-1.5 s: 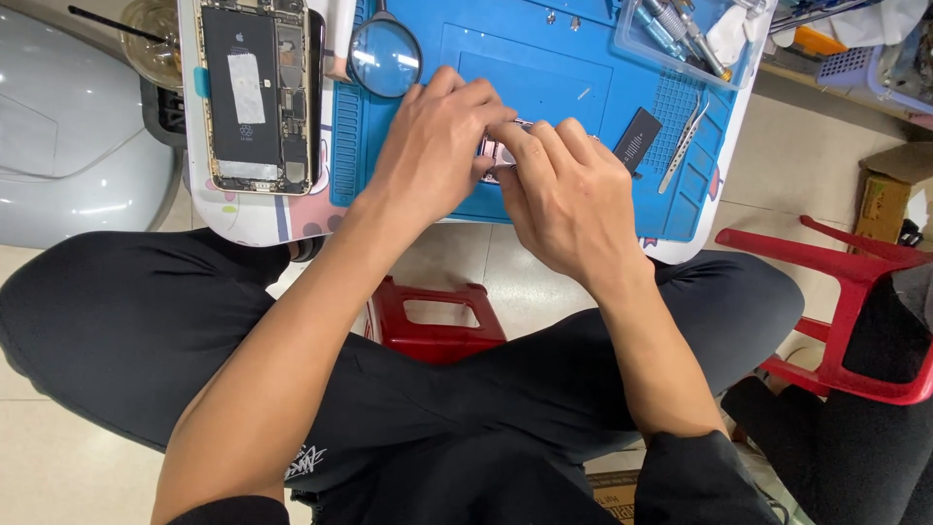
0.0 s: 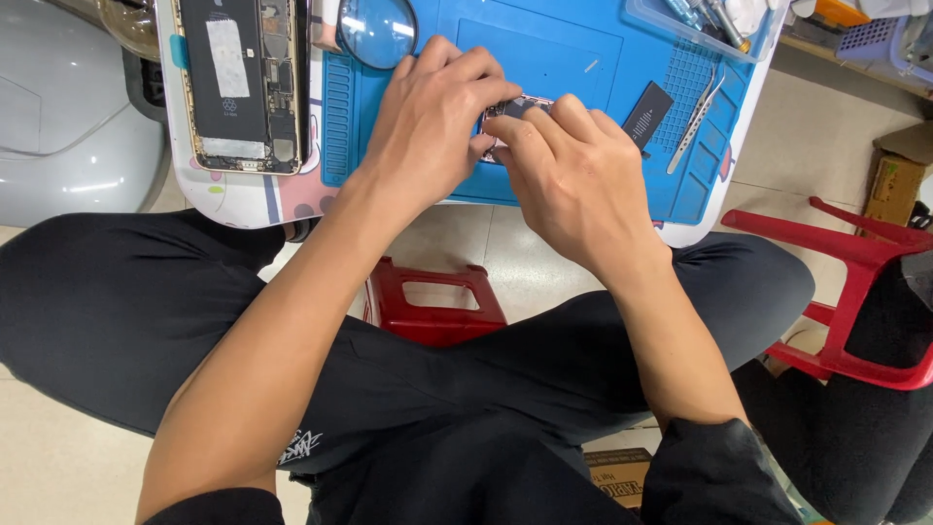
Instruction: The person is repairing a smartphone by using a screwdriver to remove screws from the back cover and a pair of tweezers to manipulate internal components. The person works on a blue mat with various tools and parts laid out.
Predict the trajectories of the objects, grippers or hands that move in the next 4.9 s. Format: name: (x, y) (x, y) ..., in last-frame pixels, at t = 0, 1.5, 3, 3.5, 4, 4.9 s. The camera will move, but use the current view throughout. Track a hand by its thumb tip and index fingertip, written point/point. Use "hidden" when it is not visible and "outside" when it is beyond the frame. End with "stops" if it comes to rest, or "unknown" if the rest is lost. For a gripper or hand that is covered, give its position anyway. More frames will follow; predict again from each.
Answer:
pink opened smartphone housing: (525, 114) (493, 126) (522, 118) (541, 115) (539, 116) (526, 113)
left hand: (489, 140)/(512, 96) (491, 142)/(506, 106) (489, 141)/(503, 109) (481, 138)/(503, 105) (486, 139)/(500, 108) (462, 150)/(485, 134)
right hand: (517, 130)/(504, 128) (492, 150)/(529, 131) (481, 146)/(525, 128) (481, 142)/(518, 130) (495, 158)/(511, 123) (493, 143)/(510, 144)

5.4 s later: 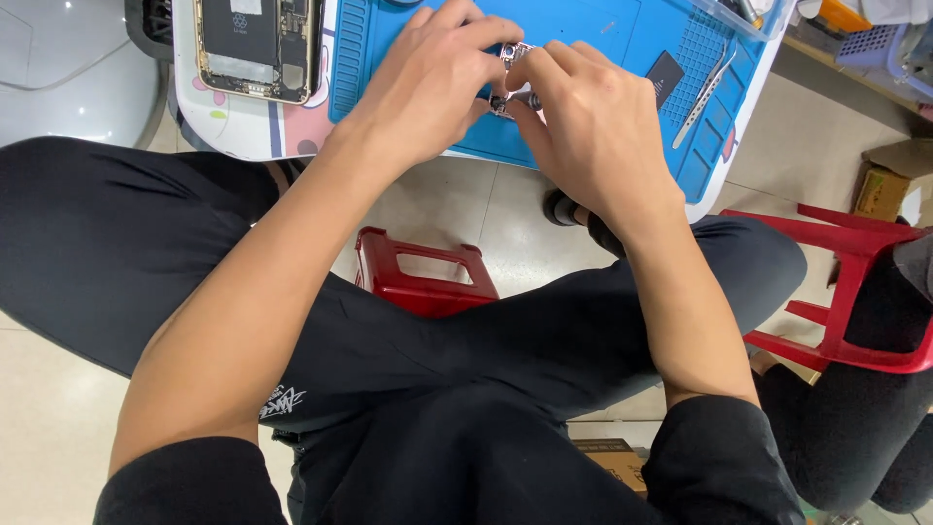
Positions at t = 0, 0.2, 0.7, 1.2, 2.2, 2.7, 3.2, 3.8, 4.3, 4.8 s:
pink opened smartphone housing: (518, 76) (513, 71) (542, 85) (549, 91) (587, 78) (558, 73) (554, 83) (552, 98) (543, 91) (543, 93)
silver precision screwdriver: (529, 99) (538, 99) (560, 98) (602, 91) (742, 41) (737, 41) (738, 43) (748, 36) (658, 69) (730, 11)
left hand: (485, 101)/(495, 91) (488, 103)/(499, 86) (488, 99)/(496, 95) (496, 103)/(499, 95) (531, 69)/(540, 62) (522, 64)/(530, 54) (519, 71)/(526, 63) (497, 84)/(509, 90) (477, 102)/(486, 69) (470, 90)/(480, 86)
right hand: (519, 91)/(528, 86) (502, 80)/(529, 88) (518, 89)/(541, 60) (576, 80)/(603, 61) (728, 18)/(731, 32) (718, 17)/(722, 32) (726, 17)/(729, 33) (735, 16)/(740, 22) (620, 57)/(637, 61) outside

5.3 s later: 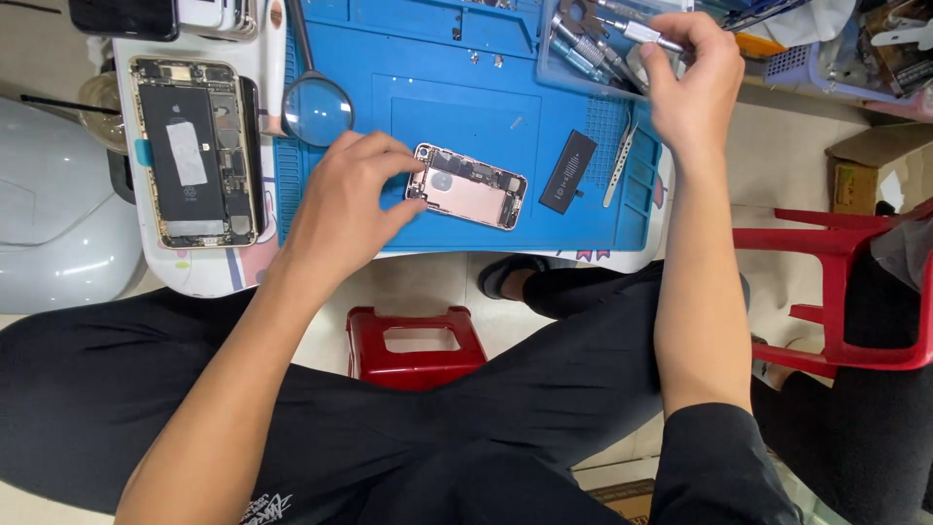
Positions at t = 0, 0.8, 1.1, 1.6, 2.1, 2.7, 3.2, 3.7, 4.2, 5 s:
pink opened smartphone housing: (466, 187) (457, 191) (457, 195) (465, 193) (460, 193) (460, 194) (458, 193) (460, 191) (454, 194) (437, 200)
silver precision screwdriver: (643, 34) (630, 53) stops
curved metal tweezers: (620, 160) (621, 151) (622, 148) (634, 166) (592, 146) (556, 149) (538, 149) (543, 149) (542, 152) (556, 157)
left hand: (423, 204)/(421, 167) (428, 212)/(414, 126) (409, 233)/(410, 190) (439, 245)/(443, 220) (476, 254)/(472, 234) (476, 286)/(481, 243) (471, 288)/(482, 239) (472, 279)/(481, 239) (470, 260)/(477, 233) (459, 239)/(488, 220)
right hand: (652, 45)/(652, 29) (575, 115)/(569, 108) (598, 165)/(621, 152) (629, 157)/(613, 149) (572, 144)/(563, 164) (531, 134)/(519, 143) (516, 133)/(507, 143) (517, 135)/(508, 147) stops

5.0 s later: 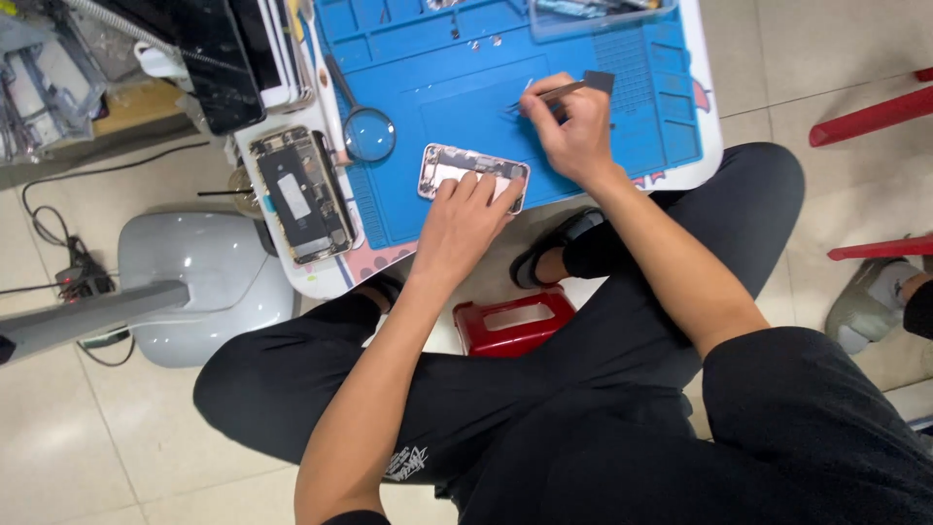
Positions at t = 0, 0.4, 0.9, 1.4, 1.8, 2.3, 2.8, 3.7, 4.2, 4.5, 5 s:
pink opened smartphone housing: (474, 175) (470, 178) (469, 175) (483, 160) (472, 149) (449, 122) (443, 120) (437, 121) (442, 119) (450, 110) (470, 98)
curved metal tweezers: (548, 96) (544, 101) (554, 98) (556, 97) (582, 94) (562, 101) (551, 109) (551, 111) (553, 111) (549, 135) (526, 149)
left hand: (503, 203)/(520, 177) (505, 198)/(515, 186) (524, 171)/(454, 163) (476, 141)/(472, 94) (474, 125)/(470, 91) (470, 113)/(450, 59) (457, 107)/(448, 83) (452, 105)/(436, 78) (442, 115)/(427, 87) (446, 101)/(432, 57) (453, 101)/(435, 57)
right hand: (526, 94)/(523, 105) (527, 98)/(527, 111) (533, 96)/(532, 105) (541, 95)/(537, 109) (551, 101)/(555, 98) (540, 103)/(538, 105) (530, 108)/(526, 109) (532, 107)/(526, 110) (534, 108)/(527, 110) (531, 132)/(526, 131) (506, 150)/(503, 152)

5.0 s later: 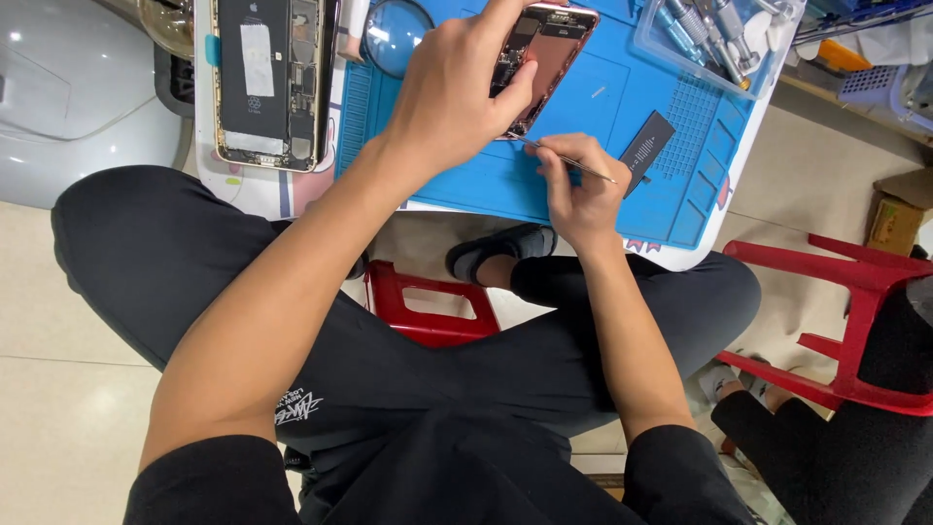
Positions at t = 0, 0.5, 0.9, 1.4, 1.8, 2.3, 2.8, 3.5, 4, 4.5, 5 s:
pink opened smartphone housing: (545, 67) (554, 68) (556, 73) (558, 77) (561, 77) (563, 79) (564, 79) (564, 79) (564, 82) (559, 64) (546, 55)
curved metal tweezers: (569, 159) (561, 168) (561, 167) (561, 169) (566, 168) (563, 170) (561, 170) (561, 169) (733, 161) (695, 154) (687, 162)
left hand: (528, 59)/outside (539, 66)/(564, 1) (542, 69)/(574, 14) (540, 77)/(580, 26) (542, 80)/(580, 27) (545, 83)/(583, 28) (546, 85)/(582, 32) (547, 84)/(584, 35) (547, 82)/(580, 36) (543, 66)/(564, 15) (542, 57)/(546, 22)
right hand: (548, 147)/(542, 147) (536, 154)/(533, 152) (539, 153)/(533, 150) (540, 155)/(536, 154) (542, 155)/(537, 154) (540, 155)/(536, 156) (539, 155)/(536, 155) (543, 155)/(539, 154) (723, 137)/(732, 118) (673, 170)/(685, 138) (747, 38)/(741, 38)

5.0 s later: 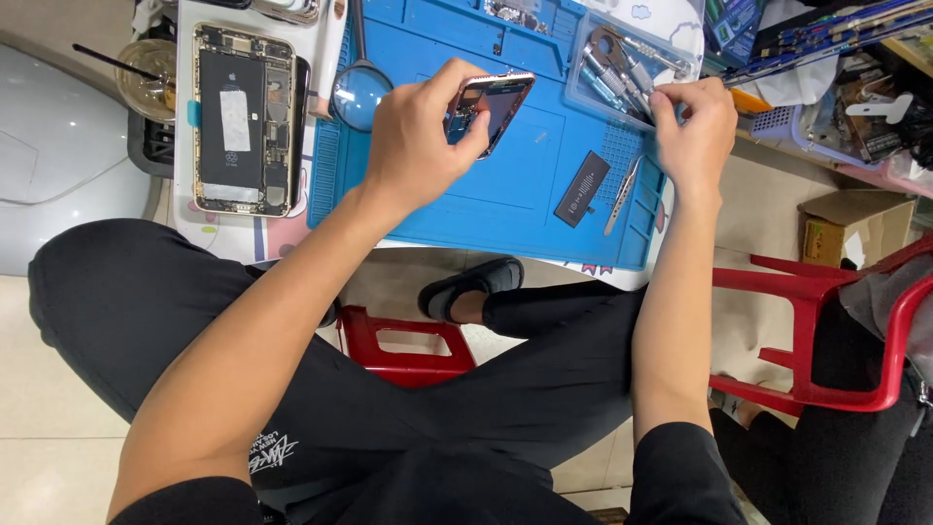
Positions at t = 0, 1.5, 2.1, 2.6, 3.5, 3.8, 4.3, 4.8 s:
silver precision screwdriver: (659, 105) (514, 157) (532, 153) (533, 149) (525, 149) stops
left hand: (486, 112)/(487, 85) (476, 126)/(484, 88) (481, 138)/(477, 78) stops
right hand: (658, 91)/(654, 91) (498, 177)/(534, 142) (510, 158)/(559, 152) (506, 156)/(554, 149) (498, 157)/(544, 148) stops

